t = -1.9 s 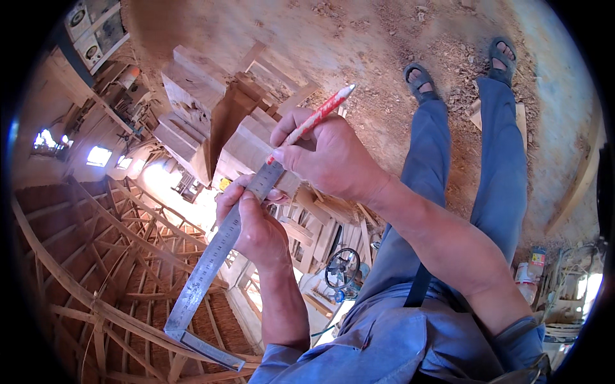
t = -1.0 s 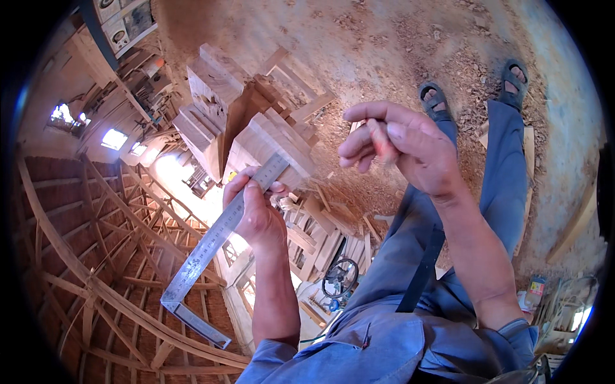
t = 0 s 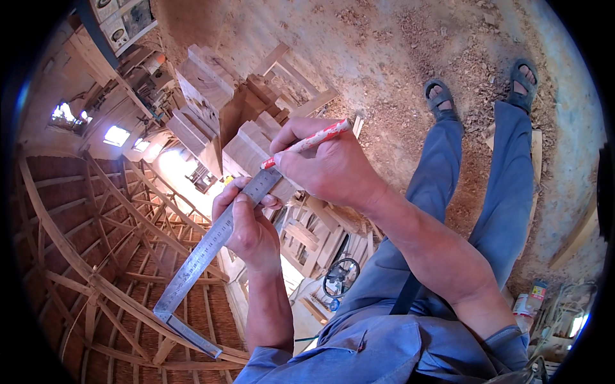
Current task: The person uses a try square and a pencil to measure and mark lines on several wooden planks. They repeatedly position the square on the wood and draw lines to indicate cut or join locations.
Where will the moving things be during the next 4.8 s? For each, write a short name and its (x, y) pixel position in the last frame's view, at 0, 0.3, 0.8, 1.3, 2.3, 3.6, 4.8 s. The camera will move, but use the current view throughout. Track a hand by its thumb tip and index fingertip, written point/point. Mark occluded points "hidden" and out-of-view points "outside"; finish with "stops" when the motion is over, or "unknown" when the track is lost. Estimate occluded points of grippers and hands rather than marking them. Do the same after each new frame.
red and white pencil: (307, 144) (304, 144) (309, 146) (307, 148) (305, 149) (434, 160) (445, 139)
right hand: (282, 158)/(280, 158) (282, 160)/(281, 159) (282, 158)/(282, 157) (281, 161)/(282, 158) (286, 163)/(278, 163) (421, 156)/(415, 156) (429, 136)/(422, 136)

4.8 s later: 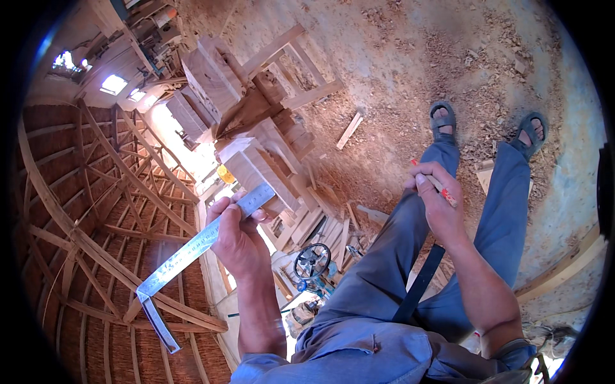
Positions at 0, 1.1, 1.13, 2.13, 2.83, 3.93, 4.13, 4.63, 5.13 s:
metal try square: (192, 249) (198, 264) (198, 262) (195, 260) (191, 255) (192, 256) (191, 257) (190, 256) (184, 250)
red and white pencil: (434, 183) (424, 180) (419, 183) (297, 234) (358, 232) (362, 240) (359, 238) (363, 242) (352, 220)
left hand: (233, 208)/(230, 196) (237, 222)/(230, 209) (236, 222)/(230, 209) (244, 207)/(235, 201) (237, 204)/(229, 198) (234, 202)/(224, 198) (235, 201)/(226, 199) (235, 199)/(224, 197) (233, 188)/(221, 188)
right hand: (420, 177)/(414, 175) (408, 178)/(408, 169) (401, 183)/(402, 172) (298, 241)/(282, 228) (350, 244)/(343, 225) (356, 245)/(353, 239) (356, 251)/(349, 236) (366, 250)/(352, 234) (361, 227)/(345, 206)

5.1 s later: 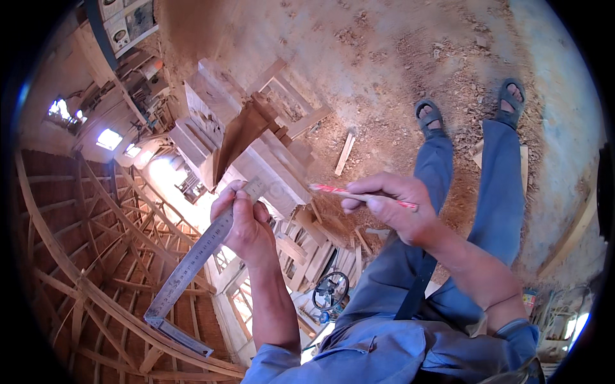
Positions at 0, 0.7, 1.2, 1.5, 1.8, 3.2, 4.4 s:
metal try square: (193, 261) (196, 269) (180, 250) (182, 253) (221, 284) (210, 262) (213, 290)
red and white pencil: (363, 197) (322, 200) (314, 172) (296, 176) (341, 244) (401, 178) (429, 178)
left hand: (240, 194)/(228, 193) (245, 197)/(234, 193) (231, 182)/(220, 179) (234, 185)/(224, 180) (271, 219)/(264, 212) (246, 212)/(245, 203) (259, 236)/(252, 228)
right hand: (373, 200)/(353, 186) (318, 205)/(304, 191) (306, 179)/(295, 167) (294, 186)/(285, 174) (340, 248)/(330, 235) (400, 177)/(394, 176) (423, 176)/(416, 169)

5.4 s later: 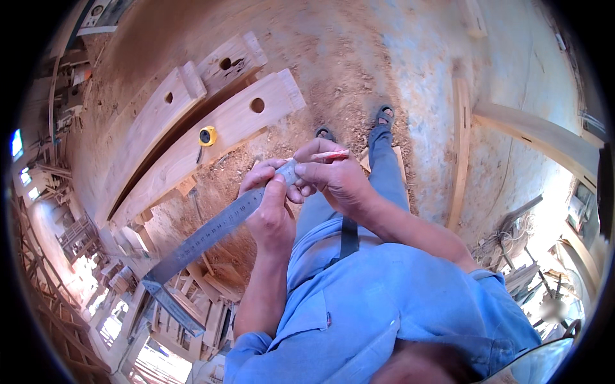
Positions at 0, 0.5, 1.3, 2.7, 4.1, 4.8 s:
metal try square: (204, 238) (194, 242) (199, 223) (215, 151) (235, 100) (228, 92)
red and white pencil: (322, 156) (308, 167) (316, 162) (350, 121) (310, 99) (302, 88)
left hand: (278, 180)/(271, 171) (259, 191)/(252, 179) (264, 182)/(257, 169) (277, 115)/(269, 109) (263, 92)/(256, 87) (261, 88)/(253, 82)
right hand: (301, 168)/(299, 159) (286, 179)/(285, 169) (291, 172)/(292, 163) (344, 119)/(342, 120) (312, 98)/(304, 98) (304, 89)/(296, 90)

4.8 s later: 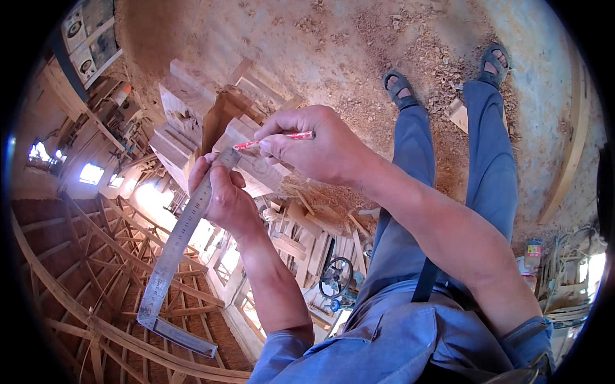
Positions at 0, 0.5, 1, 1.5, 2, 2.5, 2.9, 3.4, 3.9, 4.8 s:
metal try square: (176, 242) (229, 284) (243, 295) (234, 305) (239, 313) (233, 271) (219, 260) (204, 273) (203, 272) (208, 268)
red and white pencil: (275, 140) (343, 180) (314, 108) (312, 94) (319, 102) (257, 166) (224, 205) (199, 238) (205, 247) (211, 241)
long wooden plank with a round hole: (235, 139) (235, 139) (235, 139) (235, 139) (243, 154) (249, 153) (241, 162) (218, 185) stops
left hand: (220, 164)/(208, 158) (279, 214)/(269, 207) (281, 245)/(272, 242) (230, 280)/(225, 277) (225, 288)/(221, 287) (227, 248)/(224, 246) (214, 241)/(212, 237) (203, 257)/(198, 253) (208, 257)/(203, 252) (214, 251)/(209, 245)
right hand: (274, 150)/(267, 147) (339, 181)/(330, 176) (295, 115)/(299, 101) (298, 93)/(305, 80) (291, 93)/(298, 77) (311, 85)/(326, 68) (259, 140)/(269, 126) (204, 248)/(202, 234) (208, 257)/(210, 244) (213, 252)/(215, 237)

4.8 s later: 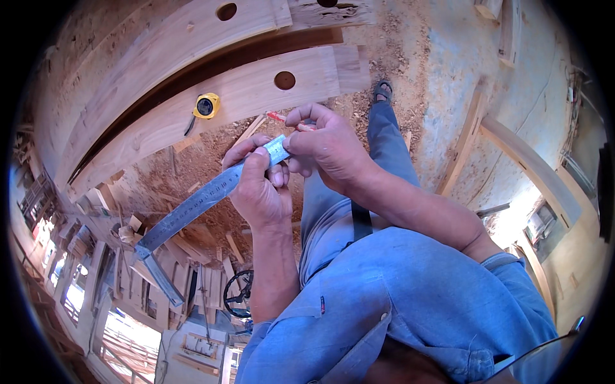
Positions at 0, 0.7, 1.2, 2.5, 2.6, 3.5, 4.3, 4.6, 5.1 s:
metal try square: (194, 206) (234, 189) (286, 110) (318, 78) (316, 75) (341, 171) (307, 111) (253, 44) (279, 26)
red and white pencil: (291, 122) (378, 115) (416, 114) (377, 82) (375, 79) (459, 151) (508, 41) hidden hidden
left hand: (257, 153)/(248, 140) (308, 136)/(301, 127) (344, 82)/(340, 76) (337, 64)/(333, 54) (336, 62)/(330, 52) (393, 135)/(395, 130) (378, 78)/(375, 77) outside outside
right hand: (287, 141)/(289, 122) (371, 126)/(370, 114) (416, 113)/(411, 116) (381, 79)/(371, 80) (381, 78)/(371, 79) (465, 143)/(460, 141) (511, 41)/(506, 41) (502, 35)/(502, 40) unknown

